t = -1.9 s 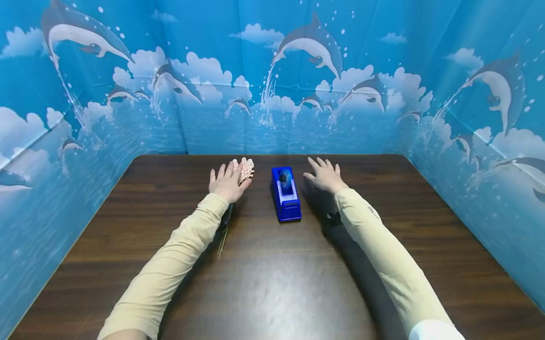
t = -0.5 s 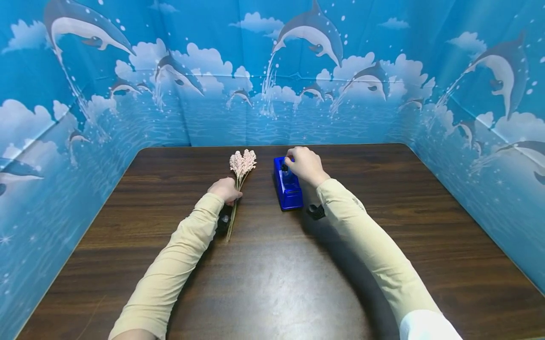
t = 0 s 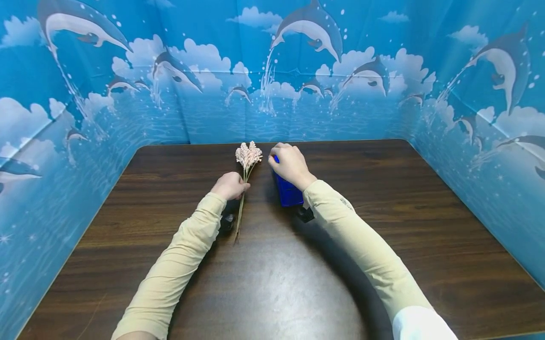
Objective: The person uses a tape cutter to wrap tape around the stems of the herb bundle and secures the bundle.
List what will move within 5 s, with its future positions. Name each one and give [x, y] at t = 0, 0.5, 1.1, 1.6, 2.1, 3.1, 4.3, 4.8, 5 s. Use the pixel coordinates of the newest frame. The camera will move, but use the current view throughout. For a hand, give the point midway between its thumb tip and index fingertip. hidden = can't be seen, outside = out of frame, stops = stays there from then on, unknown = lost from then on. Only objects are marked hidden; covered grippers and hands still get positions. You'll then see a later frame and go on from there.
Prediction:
pale pink herb bundle: [245, 178] [249, 172] [254, 166] [260, 164] [296, 171] [320, 194] [312, 195] stops
left hand: [239, 190] [240, 188] [245, 183] [248, 178] [262, 182] [286, 205] [284, 198] stops
right hand: [264, 157] [242, 175] [243, 171] [246, 167] [270, 178] [297, 190] [288, 172] [282, 172] [284, 171]

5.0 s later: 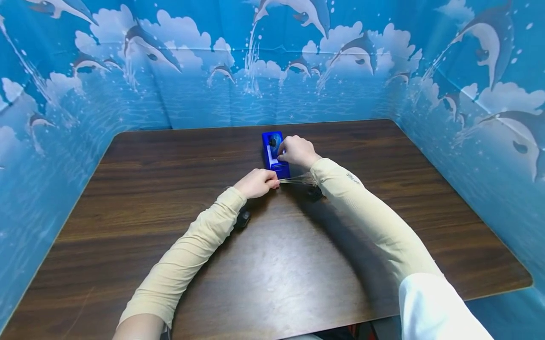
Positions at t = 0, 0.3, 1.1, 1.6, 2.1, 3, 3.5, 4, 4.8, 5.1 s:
pale pink herb bundle: [297, 179] [297, 179] [302, 179] [303, 179] [303, 178] [310, 174] [315, 172] [315, 171] [316, 177] [321, 184]
strip of clear tape: hidden hidden hidden hidden [279, 154] [280, 158] [282, 157] [284, 163] [284, 165] [288, 170]
left hand: [271, 185] [271, 186] [274, 185] [274, 185] [273, 183] [274, 181] [279, 179] [280, 179] [281, 188] [283, 194]
right hand: [272, 156] [274, 156] [276, 146] [276, 151] [274, 155] [274, 165] [277, 168] [282, 181] [281, 192] [286, 188]

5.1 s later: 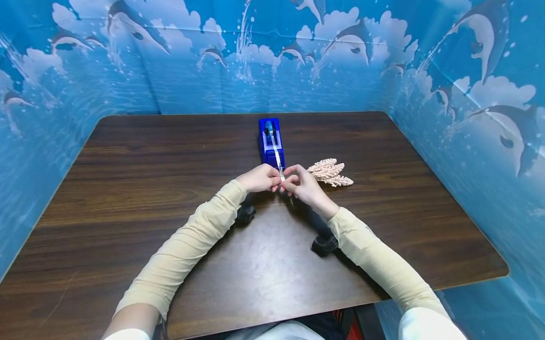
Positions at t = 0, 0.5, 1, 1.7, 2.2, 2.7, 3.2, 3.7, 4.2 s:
right hand: [277, 178] [280, 180] [281, 178] [280, 176] [281, 182] [284, 187] [282, 184] [287, 181] unknown

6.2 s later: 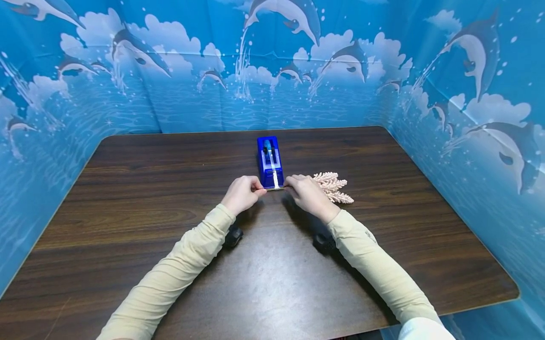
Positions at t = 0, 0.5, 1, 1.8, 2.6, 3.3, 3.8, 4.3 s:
pale pink herb bundle: [308, 188] [308, 182] [309, 183] [310, 178] [309, 181] [304, 182] [298, 190] [298, 178]
left hand: [258, 192] [262, 186] [259, 187] [261, 174] [258, 181] [258, 184] [256, 186] [252, 176]

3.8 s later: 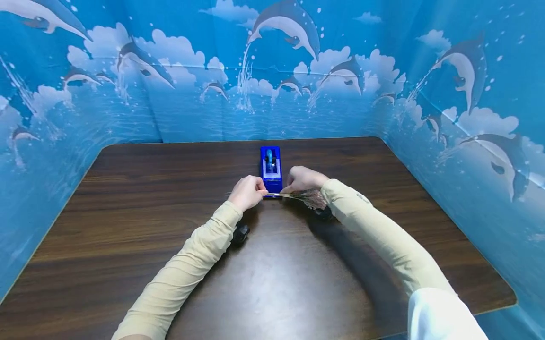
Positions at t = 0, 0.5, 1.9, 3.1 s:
pale pink herb bundle: [300, 197] [300, 186] [295, 188] [213, 172]
strip of clear tape: [273, 195] [267, 185] [265, 184] hidden
left hand: [258, 193] [255, 184] [253, 183] [203, 192]
right hand: [279, 192] [271, 189] [261, 186] [273, 168]

